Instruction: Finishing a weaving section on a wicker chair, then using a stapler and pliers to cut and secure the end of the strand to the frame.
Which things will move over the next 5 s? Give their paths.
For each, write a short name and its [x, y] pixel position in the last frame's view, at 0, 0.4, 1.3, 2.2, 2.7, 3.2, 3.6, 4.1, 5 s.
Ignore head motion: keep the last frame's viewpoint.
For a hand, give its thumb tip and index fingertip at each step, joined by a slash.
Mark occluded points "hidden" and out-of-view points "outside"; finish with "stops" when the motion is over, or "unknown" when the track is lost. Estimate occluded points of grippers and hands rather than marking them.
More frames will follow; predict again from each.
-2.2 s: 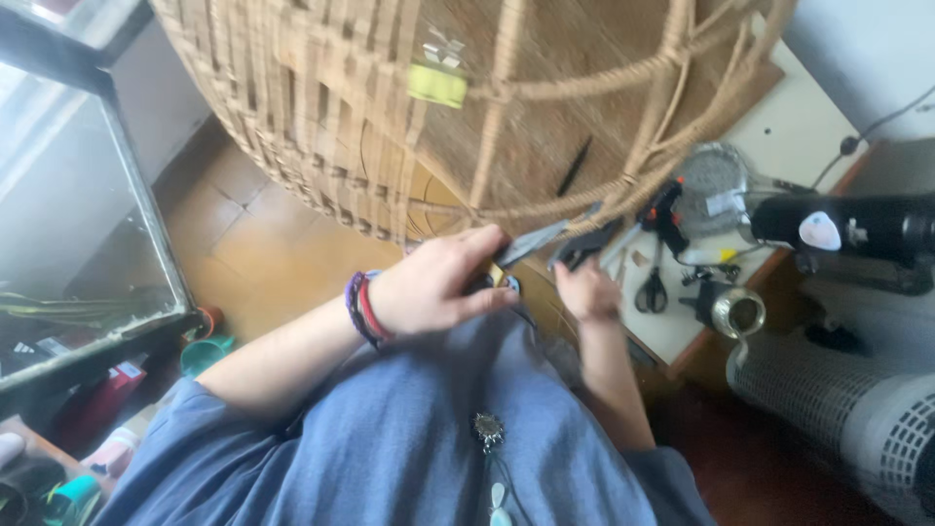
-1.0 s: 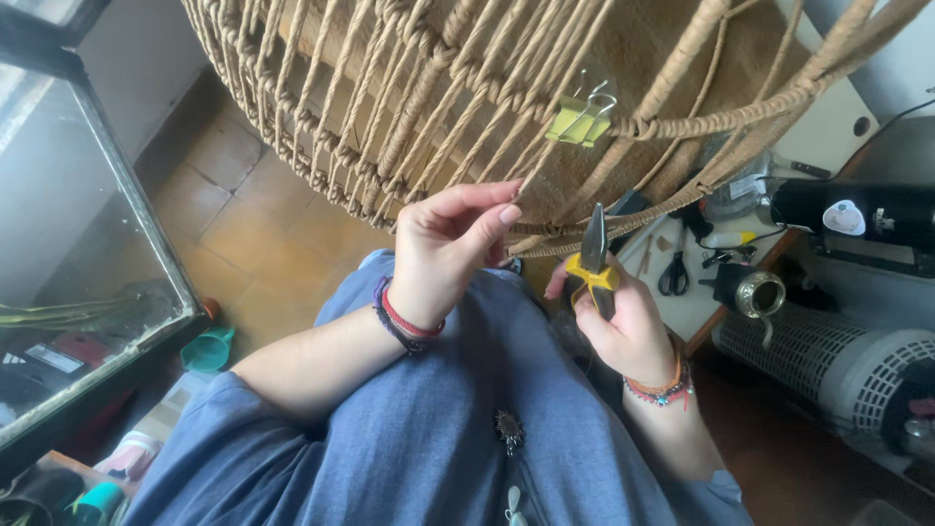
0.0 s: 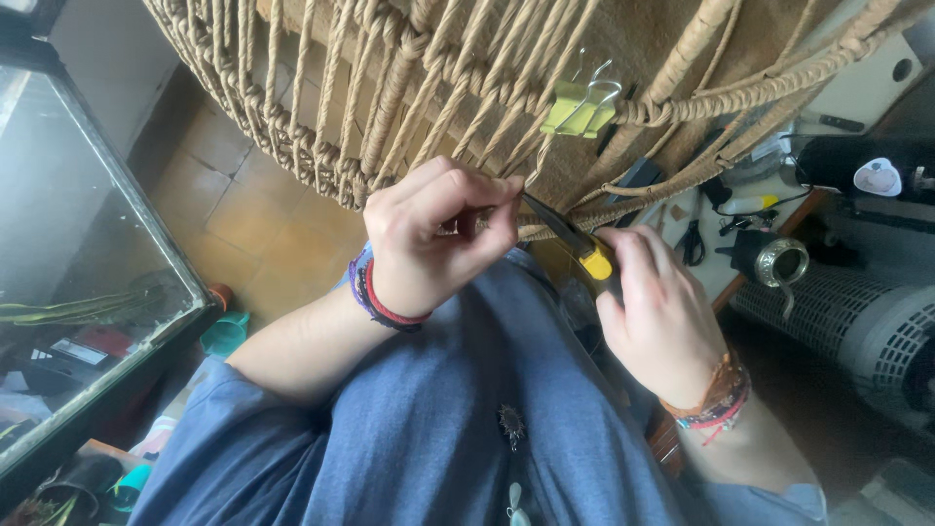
yellow and black pliers: [590, 257] [598, 259] [615, 246] [615, 219] [643, 230] [623, 202] [609, 194] [603, 199] [689, 254]
left hand: [516, 195]/[509, 200] [521, 195]/[511, 210] [506, 194]/[504, 196] [513, 196]/[530, 187] [525, 181]/[530, 208] [530, 193]/[554, 208] [530, 190]/[557, 201] [535, 214]/[552, 221] [628, 235]/[633, 232]
right hand: [610, 276]/[593, 236] [607, 279]/[586, 251] [625, 278]/[585, 255] [659, 210]/[640, 180] [667, 268]/[645, 212] [661, 242]/[630, 179] [646, 205]/[624, 178] [632, 201]/[627, 187] [660, 278]/[666, 262]

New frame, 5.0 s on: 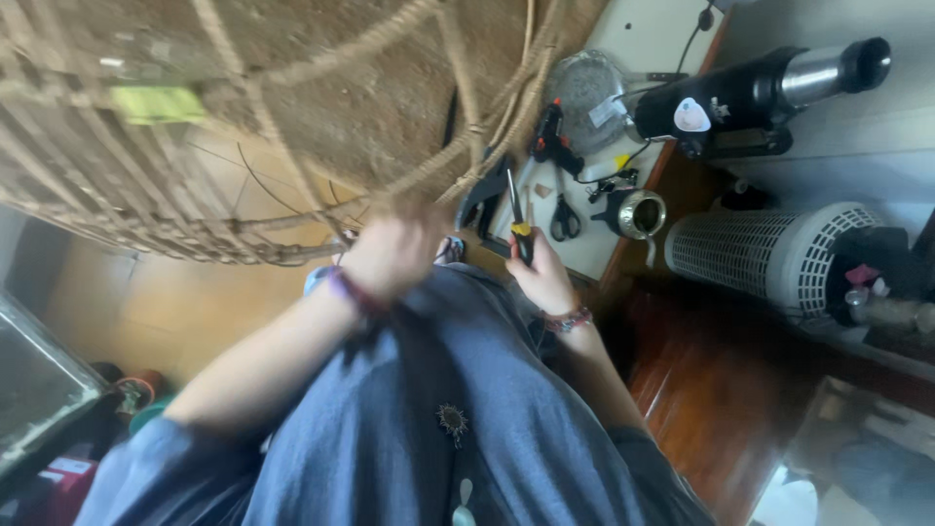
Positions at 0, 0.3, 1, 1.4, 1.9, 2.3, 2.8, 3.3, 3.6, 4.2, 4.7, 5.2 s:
yellow and black pliers: [520, 228] [514, 234] [406, 131] [295, 170] stops
black tweezers: [450, 117] [450, 117] [387, 251] [269, 283] [317, 237] [290, 238] [244, 224] [226, 222] [207, 212] [202, 207] [215, 206] [243, 201]
wicker strand end: hidden hidden hidden hidden [134, 200] [180, 188] [172, 187] [170, 181] [171, 180] [154, 180] stops
left hand: [432, 222]/[440, 219] [444, 116]/[438, 124] [372, 274]/[360, 269] [244, 299]/[270, 293] [154, 247]/[138, 223] [195, 218]/[192, 194] [182, 204]/[177, 183] [175, 206]/[177, 187] [171, 208]/[174, 195] [155, 213]/[163, 203] stops
right hand: [508, 257]/[510, 241] [515, 260]/[519, 237] [391, 173]/[423, 129] [388, 290]/[371, 275] [320, 253]/[307, 240] [302, 248]/[280, 223] [268, 240]/[251, 222] [245, 242]/[238, 219] [235, 234]/[223, 216] [237, 228]/[212, 207] [239, 223]/[219, 207] [253, 215]/[248, 193]

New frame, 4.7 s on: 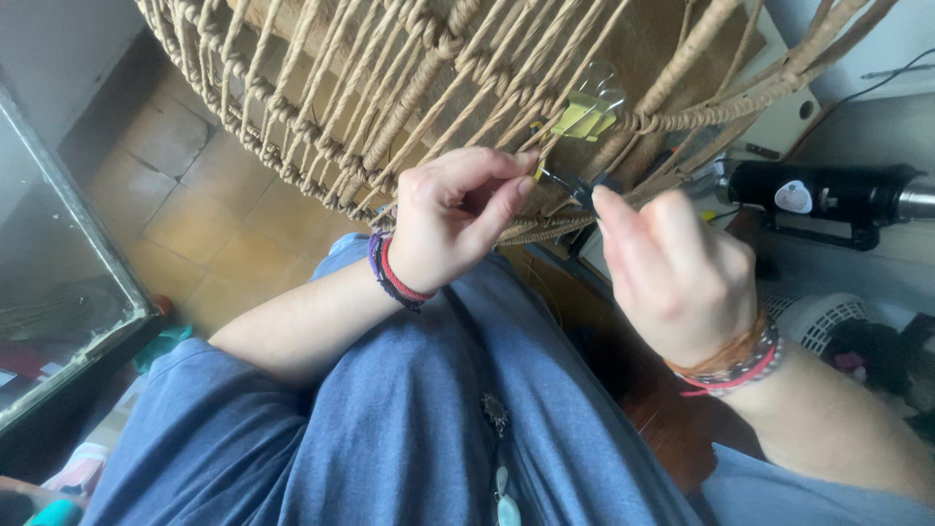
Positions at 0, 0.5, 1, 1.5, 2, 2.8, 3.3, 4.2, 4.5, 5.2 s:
black tweezers: [579, 191] [589, 191] [607, 202] [605, 200] [603, 200] [589, 189] [602, 196] [659, 226] [645, 259] hidden
left hand: [529, 182]/[528, 179] [531, 182]/[533, 174] [530, 182]/[531, 174] [531, 184]/[533, 173] [532, 181]/[533, 176] [529, 181]/[529, 173] [529, 181]/[531, 170] [528, 185]/[534, 179] [518, 194]/[523, 184] [634, 280]/[633, 277]
right hand: [606, 213]/[597, 195] [608, 208]/[610, 188] [609, 209]/[606, 190] [607, 213]/[605, 196] [601, 213]/[602, 197] [606, 210]/[599, 189] [606, 205]/[605, 186] [673, 245]/[679, 222] [651, 268]/[645, 252] [524, 206]/[533, 195]

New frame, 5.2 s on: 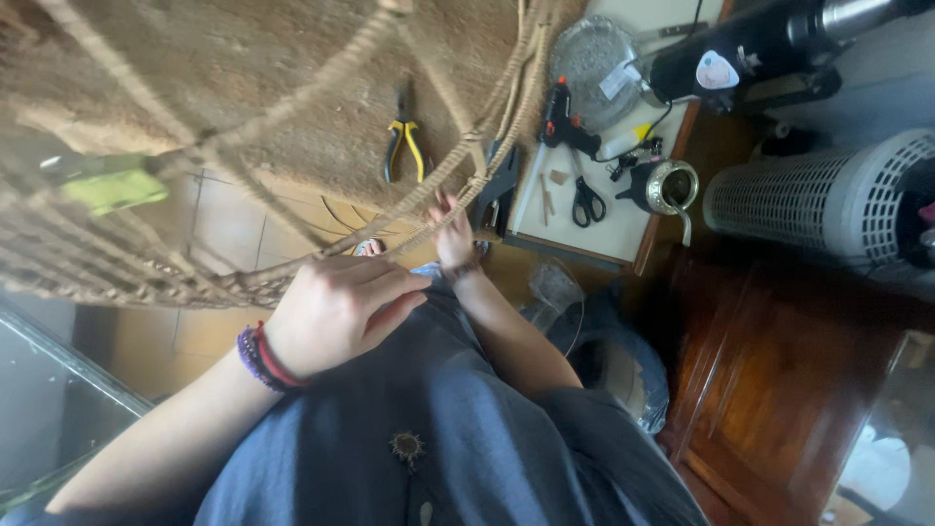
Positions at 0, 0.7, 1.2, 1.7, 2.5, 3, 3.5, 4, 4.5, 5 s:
metal stapler: [497, 190] [499, 179] [568, 235] [413, 264] [348, 254] [341, 263] [345, 264] [345, 256] [354, 265] [353, 269]
wicker strand end: hidden hidden [162, 273] [170, 257] [134, 262] [143, 258] [138, 259] [142, 261] [148, 255] [176, 241]
left hand: [420, 290]/[424, 285] [475, 280]/[481, 264] [180, 310]/[167, 288] [170, 292]/[182, 294] [121, 293]/[148, 286] [129, 297]/[156, 293] [124, 293]/[152, 296] [128, 294]/[155, 297] [130, 282]/[163, 278] [169, 270]/[183, 273]
right hand: [436, 207]/[443, 191] [468, 213]/[516, 192] [600, 278]/[534, 244] [406, 285]/[391, 237] [327, 283]/[334, 235] [328, 279]/[324, 238] [333, 274]/[325, 242] [327, 284]/[335, 231] [335, 292]/[342, 232] [342, 297]/[342, 235]

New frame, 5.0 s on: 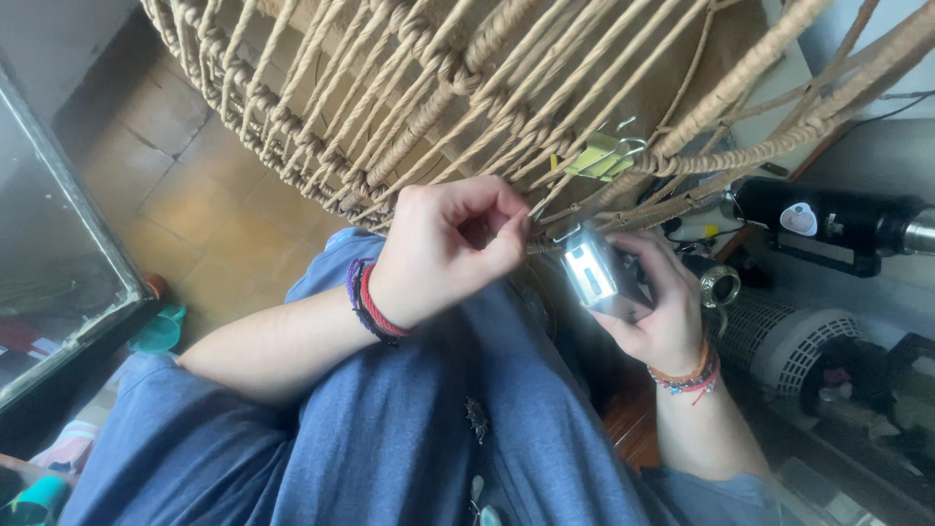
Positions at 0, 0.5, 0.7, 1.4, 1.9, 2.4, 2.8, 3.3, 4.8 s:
metal stapler: [599, 273] [616, 264] [624, 246] [645, 215] [651, 210] [712, 236] [652, 340] [538, 344] [653, 258]
wicker strand end: [545, 202] [547, 201] [545, 204] [544, 203] [550, 195] [558, 209] [560, 207] [557, 213] [555, 219]
left hand: [523, 221]/[527, 228] [535, 218]/[549, 224] [533, 238]/[525, 216] [523, 232]/[515, 229] [541, 233]/[529, 221] [540, 238]/[551, 235] [547, 236]/[551, 235] [541, 238]/[548, 240] [551, 254]/[551, 260]
right hand: [586, 293]/[611, 243] [597, 295]/[619, 235] [617, 285]/[623, 228] [634, 261]/[632, 208] [649, 263]/[633, 206] [663, 319]/[627, 230] [654, 234]/[612, 272] [569, 223]/[564, 215] [624, 297]/[635, 235]

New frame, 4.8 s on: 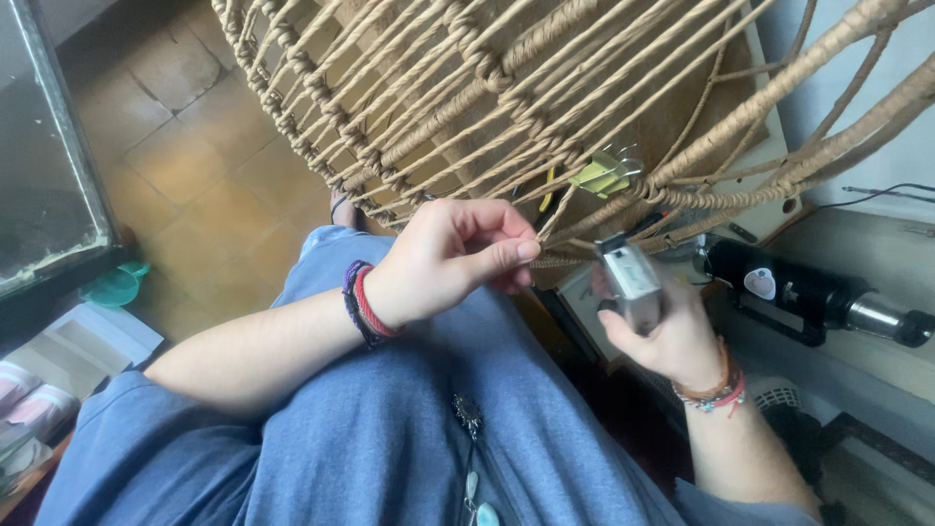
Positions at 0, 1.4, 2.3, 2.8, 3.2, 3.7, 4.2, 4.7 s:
metal stapler: [630, 283] [587, 267] [579, 265] [586, 273] [600, 279] [603, 288] stops
left hand: [542, 254]/[540, 262] [539, 245]/[535, 255] [533, 240]/[530, 250] [536, 244]/[535, 253] [532, 233]/[545, 233] [531, 232]/[546, 231] [530, 234]/[542, 235] [550, 234]/[559, 233]
right hand: [598, 315]/[616, 260] [571, 283]/[573, 249] [555, 260]/[566, 239] [568, 291]/[585, 252] [574, 300]/[595, 254] [576, 308]/[597, 262] stops

